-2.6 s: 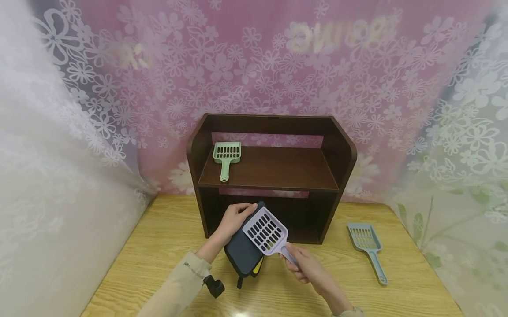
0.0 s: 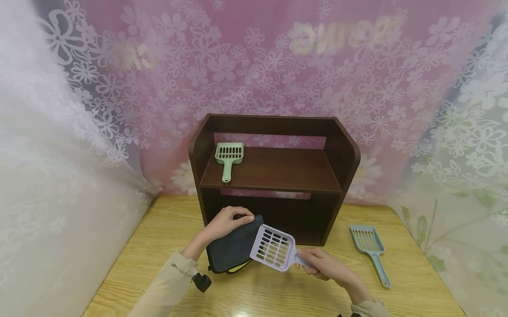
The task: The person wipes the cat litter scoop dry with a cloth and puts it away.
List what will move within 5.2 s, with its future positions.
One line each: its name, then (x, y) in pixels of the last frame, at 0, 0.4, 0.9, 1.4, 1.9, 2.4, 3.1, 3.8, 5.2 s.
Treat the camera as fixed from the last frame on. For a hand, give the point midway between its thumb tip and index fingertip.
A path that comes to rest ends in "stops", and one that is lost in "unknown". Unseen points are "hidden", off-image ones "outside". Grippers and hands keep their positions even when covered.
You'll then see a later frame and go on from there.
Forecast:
purple litter scoop: (278, 250) (285, 233) (280, 231) (280, 229) (285, 222) (278, 230) (272, 244) (288, 233) (286, 163)
dark blue cloth with yellow underside: (233, 247) (238, 242) (253, 246) (263, 240) (271, 251) (262, 248) (249, 251) (247, 254) (241, 262)
left hand: (260, 220) (257, 210) (263, 208) (266, 211) (272, 222) (264, 212) (266, 214) (264, 223) (265, 239)
right hand: (303, 257) (304, 250) (295, 248) (288, 246) (291, 239) (289, 249) (292, 262) (307, 252) (296, 177)

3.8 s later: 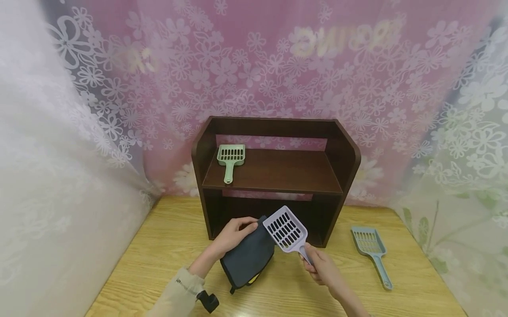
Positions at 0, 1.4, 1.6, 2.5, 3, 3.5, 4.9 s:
purple litter scoop: (289, 233) (287, 164) (282, 163) (268, 161) stops
dark blue cloth with yellow underside: (248, 254) (243, 262) (242, 262) (242, 265) (245, 264) (246, 262) (249, 265)
left hand: (265, 224) (267, 239) (266, 239) (267, 242) (269, 241) (270, 241) (272, 243)
right hand: (308, 253) (297, 178) (290, 174) (277, 174) (299, 172) (328, 194) unknown

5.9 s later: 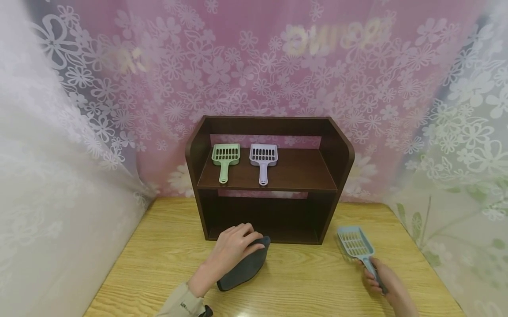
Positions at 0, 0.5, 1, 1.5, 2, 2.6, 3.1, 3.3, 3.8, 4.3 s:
blue litter scoop: (360, 250) (347, 259) (331, 259) (313, 255) (284, 251) (284, 243) (280, 243) (278, 242) (280, 241) (284, 238)
dark blue cloth with yellow underside: (245, 265) (246, 265) (245, 264) (243, 259) (250, 246) (255, 223) (252, 220) (248, 217) (247, 249) (239, 248)
left hand: (268, 242) (268, 242) (268, 240) (265, 233) (278, 221) (289, 237) (285, 233) (279, 225) (271, 218) (261, 217)
right hand: (367, 259) (357, 270) (342, 272) (325, 268) (296, 262) (293, 252) (290, 253) (290, 253) (295, 254) (299, 251)

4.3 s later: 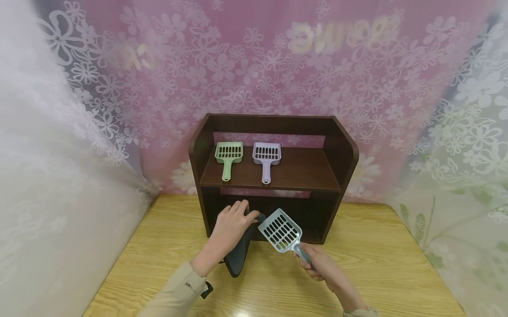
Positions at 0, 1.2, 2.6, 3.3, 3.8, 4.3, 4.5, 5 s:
blue litter scoop: (286, 237) (289, 229) (282, 230) (271, 243) (280, 234) (274, 240) (267, 250) (265, 255)
dark blue cloth with yellow underside: (240, 247) (259, 215) (250, 249) (244, 251) (245, 251) (242, 251) (239, 251) (235, 250)
left hand: (264, 216) (293, 233) (261, 212) (262, 212) (261, 217) (261, 215) (263, 215) (274, 227)
right hand: (301, 250) (298, 242) (297, 245) (289, 257) (297, 248) (293, 253) (288, 259) (287, 262)

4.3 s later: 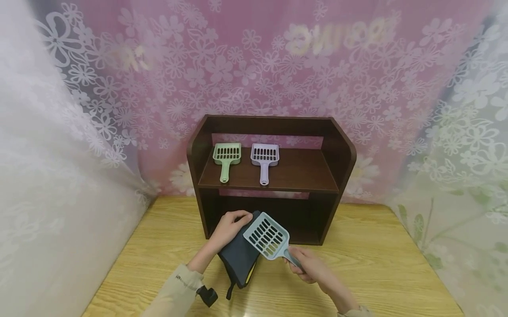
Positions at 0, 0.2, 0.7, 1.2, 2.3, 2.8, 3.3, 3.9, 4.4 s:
blue litter scoop: (272, 241) (266, 251) (263, 257) (257, 263) (289, 240) (281, 234) (282, 229) stops
dark blue cloth with yellow underside: (240, 253) (237, 252) (233, 251) (253, 244) (241, 251) (254, 245) (262, 243) (267, 248) (267, 250)
left hand: (259, 216) (261, 216) (272, 228) (281, 242) (263, 223) (266, 210) (265, 208) (267, 217) (268, 217)
right hand: (291, 255) (287, 261) (285, 263) (279, 266) (307, 252) (297, 250) (293, 246) (287, 244) (287, 245)

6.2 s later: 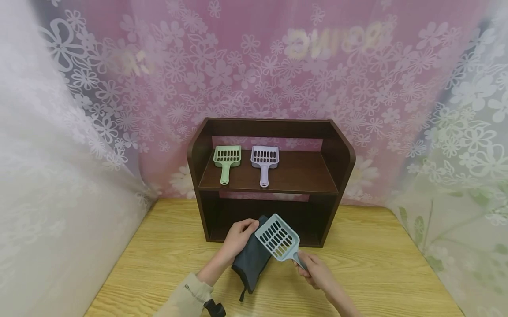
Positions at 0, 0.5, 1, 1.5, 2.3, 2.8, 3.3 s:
blue litter scoop: (283, 243) (297, 235) (309, 220) (312, 192) (309, 165) (307, 163) (304, 163)
dark blue cloth with yellow underside: (252, 257) (253, 261) (250, 268) (248, 271) (237, 274) stops
left hand: (265, 223) (267, 231) (267, 239) (259, 242) (252, 251) (252, 256) (252, 258)
right hand: (301, 259) (315, 251) (326, 238) (325, 211) (315, 174) (310, 170) (311, 176)

